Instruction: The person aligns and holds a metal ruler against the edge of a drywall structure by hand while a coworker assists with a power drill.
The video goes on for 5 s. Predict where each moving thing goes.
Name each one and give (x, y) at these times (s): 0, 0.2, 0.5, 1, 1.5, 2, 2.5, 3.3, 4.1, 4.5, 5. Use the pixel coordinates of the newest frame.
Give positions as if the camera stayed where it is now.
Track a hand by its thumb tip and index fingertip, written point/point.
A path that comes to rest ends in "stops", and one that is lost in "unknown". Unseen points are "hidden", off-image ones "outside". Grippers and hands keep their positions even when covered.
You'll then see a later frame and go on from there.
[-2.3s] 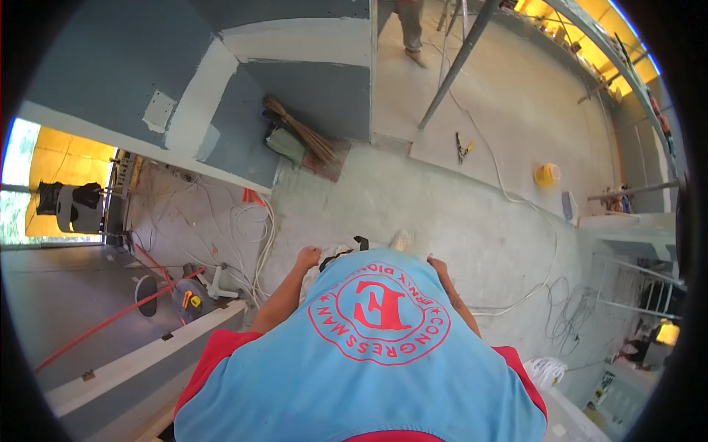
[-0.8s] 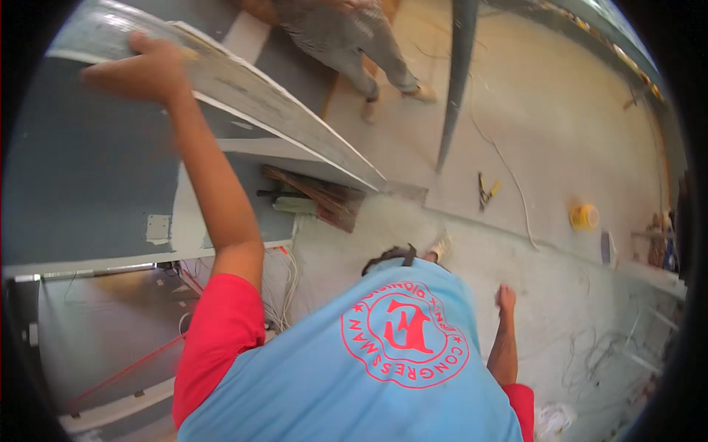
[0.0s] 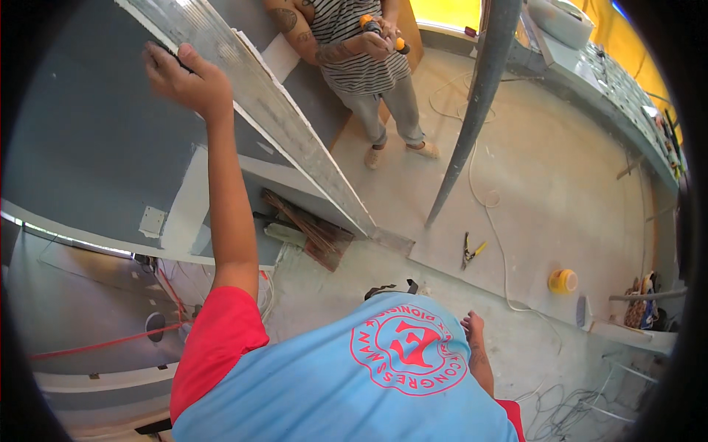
L-shaped metal square ruler: hidden hidden hidden hidden hidden hidden hidden (355, 34) (256, 95) (260, 87) (264, 93)
left hand: (188, 45)/(154, 43) (188, 45)/(153, 43) (186, 50)/(152, 46) (188, 29)/(150, 32) (182, 57)/(152, 54) (176, 62)/(146, 61) (187, 60)/(157, 53) (240, 174)/(235, 150) (234, 121)/(222, 104) (236, 123)/(233, 114) (243, 129)/(232, 115)
right hand: (470, 311)/(467, 313) (453, 305)/(451, 309) (454, 323)/(457, 322) (453, 311)/(453, 309) (444, 318)/(445, 318) (447, 313)/(447, 317) (501, 179)/(510, 173) (398, 15)/(360, 35) (331, 68)/(305, 58) (307, 48)/(299, 35) (284, 48)/(301, 46)

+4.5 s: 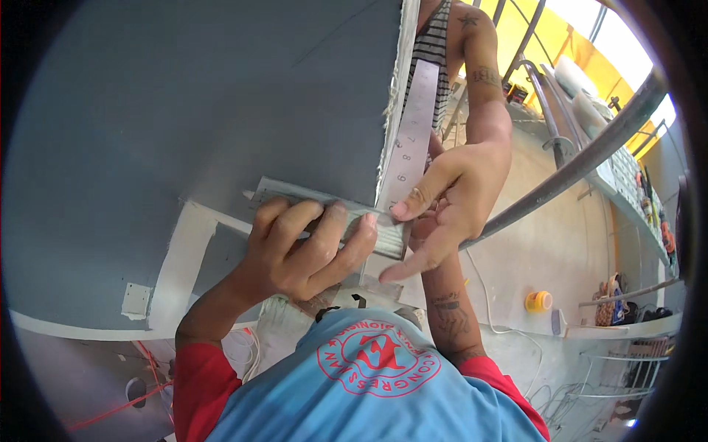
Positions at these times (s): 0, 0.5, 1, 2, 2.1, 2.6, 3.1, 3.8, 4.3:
L-shaped metal square ruler: (400, 188) (393, 192) (396, 192) (394, 183) (392, 186) (387, 184) stops
left hand: (349, 231)/(365, 227) (372, 247)/(361, 227) (410, 221)/(350, 198) (414, 207)/(348, 191) (409, 208)/(346, 195) (406, 212)/(337, 189) (403, 217)/(326, 188) (402, 208)/(322, 186) (406, 210)/(323, 186)
right hand: (483, 162)/(438, 116) (417, 128)/(407, 117) (415, 137)/(410, 107) (414, 135)/(405, 104) (408, 139)/(404, 108) (405, 141)/(400, 111) (403, 138)/(400, 110) (396, 142)/(390, 109) (401, 140)/(397, 110)

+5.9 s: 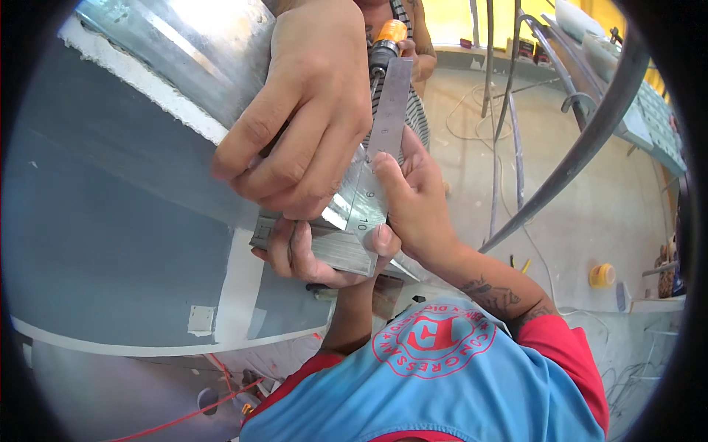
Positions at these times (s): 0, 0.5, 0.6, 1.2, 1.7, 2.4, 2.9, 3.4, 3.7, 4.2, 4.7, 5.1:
left hand: (385, 228)/(301, 219) (385, 227)/(293, 221) (385, 230)/(293, 221) (389, 228)/(303, 220) (387, 229)/(295, 219) (388, 231)/(302, 221) (387, 229)/(301, 221) (386, 218)/(301, 218) stops

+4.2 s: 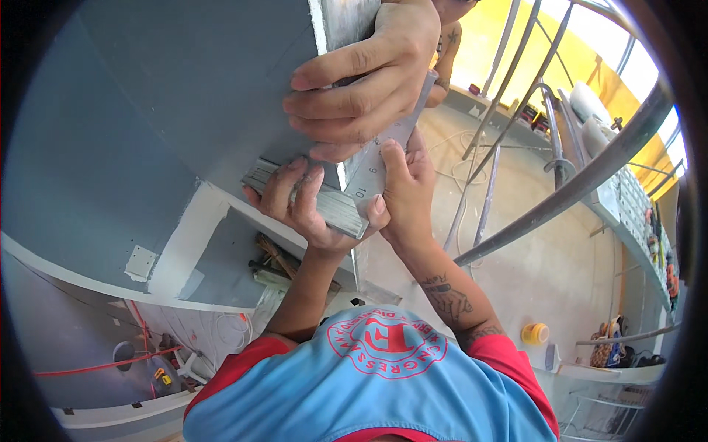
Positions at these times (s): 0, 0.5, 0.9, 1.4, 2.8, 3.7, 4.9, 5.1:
L-shaped metal square ruler: (368, 179) (368, 180) (368, 179) (369, 180) (368, 178) (415, 295) (442, 310) (421, 286)
left hand: (380, 195)/(314, 167) (380, 197)/(314, 168) (379, 199)/(313, 170) (379, 200)/(314, 170) (378, 202)/(310, 171) (381, 317)/(399, 300) (420, 337)/(437, 319) (391, 316)/(404, 295)
right hand: (391, 139)/(389, 116) (389, 140)/(388, 116) (390, 140)/(390, 113) (391, 139)/(389, 116) (386, 141)/(386, 118) (422, 282)/(427, 268) (450, 294)/(449, 280) (424, 276)/(424, 273)

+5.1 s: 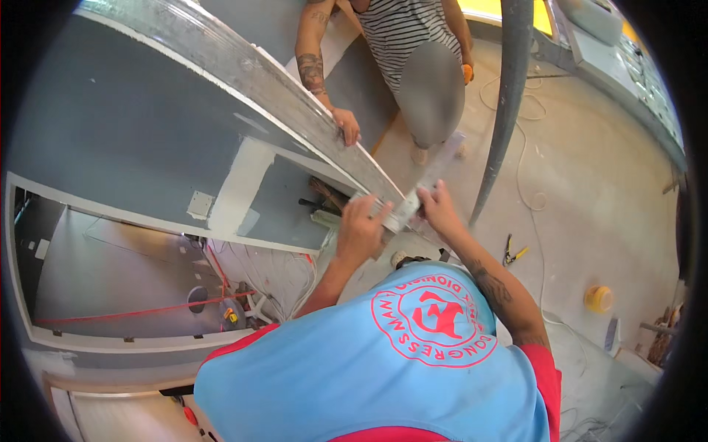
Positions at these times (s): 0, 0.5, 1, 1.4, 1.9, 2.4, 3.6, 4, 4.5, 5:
L-shaped metal square ruler: (415, 197) (368, 172) (364, 162) (373, 162) stops
left hand: (380, 225)/(387, 201) (314, 186)/(325, 192) (333, 179)/(337, 180) (336, 176)/(342, 177) stops
right hand: (421, 188)/(426, 186) (370, 166)/(373, 167) (373, 152)/(375, 155) (383, 148)/(382, 154) (373, 154)/(380, 153) (380, 147)/(379, 148) (380, 156)/(382, 154) (376, 154)/(374, 152) stops

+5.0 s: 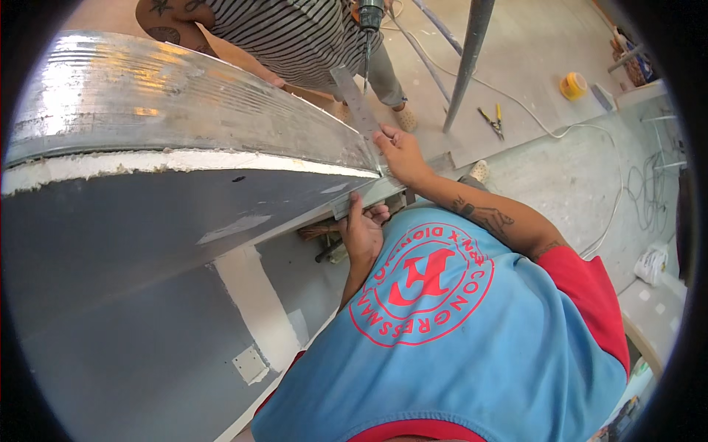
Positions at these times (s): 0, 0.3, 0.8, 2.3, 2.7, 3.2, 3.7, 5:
L-shaped metal square ruler: (375, 148) (372, 148) (373, 148) (372, 150) (372, 150) (372, 150) (372, 150) (404, 166)
left hand: (353, 195)/(360, 191) (353, 195)/(359, 191) (352, 195)/(359, 191) (351, 196)/(359, 192) (352, 196)/(359, 191) (351, 196)/(358, 192) (350, 196)/(358, 192) (375, 207)/(378, 203)
right hand: (373, 136)/(365, 135) (373, 136)/(364, 135) (372, 136)/(362, 134) (372, 138)/(363, 136) (371, 137)/(362, 135) (372, 136)/(362, 134) (371, 136)/(361, 135) (406, 154)/(399, 148)

